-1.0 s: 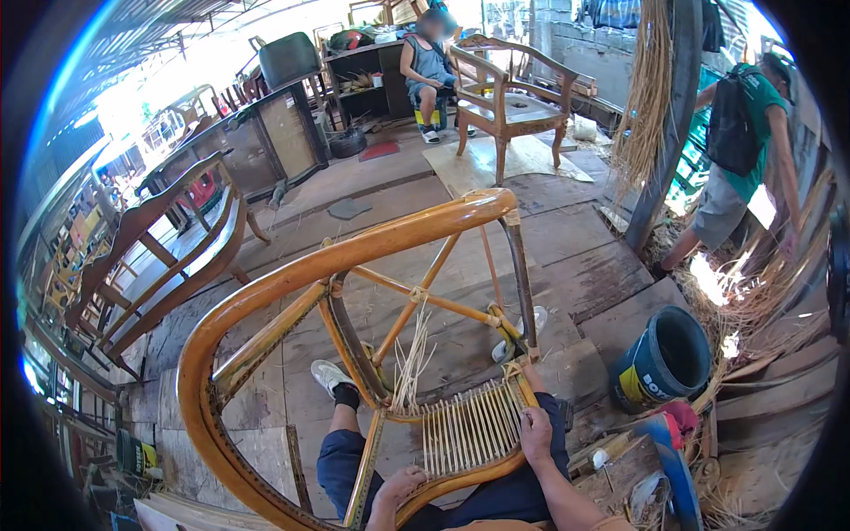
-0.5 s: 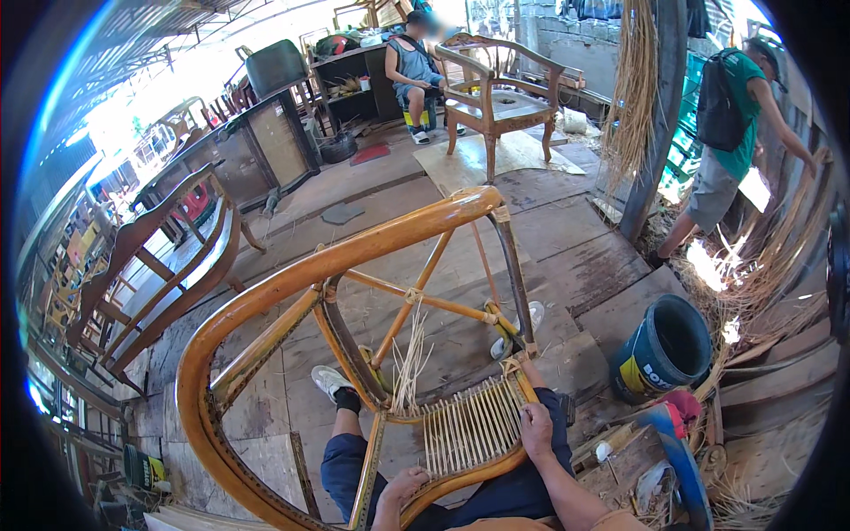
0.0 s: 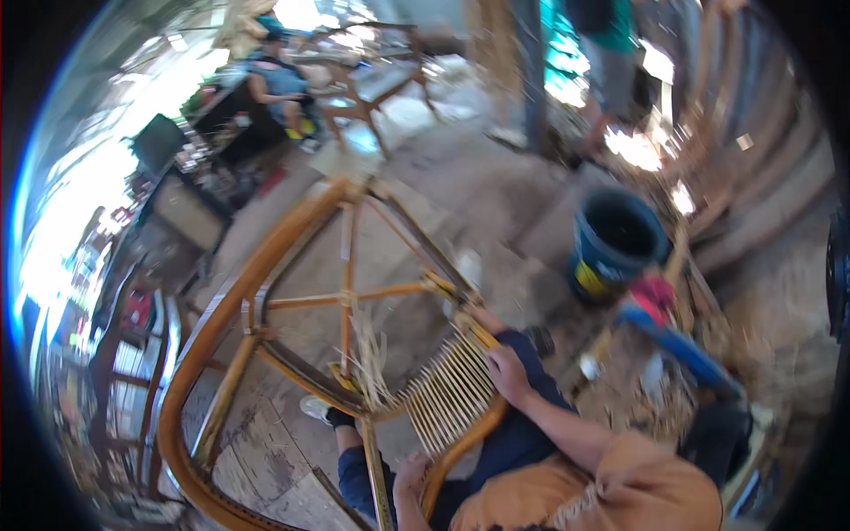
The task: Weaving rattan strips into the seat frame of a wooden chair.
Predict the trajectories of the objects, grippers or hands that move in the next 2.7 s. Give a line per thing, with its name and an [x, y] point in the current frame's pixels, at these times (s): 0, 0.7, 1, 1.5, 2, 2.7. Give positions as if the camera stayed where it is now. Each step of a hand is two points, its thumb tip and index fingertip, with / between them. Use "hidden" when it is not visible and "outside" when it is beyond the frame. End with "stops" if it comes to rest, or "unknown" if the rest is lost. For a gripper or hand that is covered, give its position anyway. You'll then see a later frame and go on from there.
wooden rattan chair frame: [339, 372] [342, 356] stops
right hand: [488, 359]/[489, 358] [678, 380]/[679, 375] [683, 385]/[683, 378] [682, 409]/[684, 405] [674, 412]/[673, 402] [648, 437]/[650, 429]

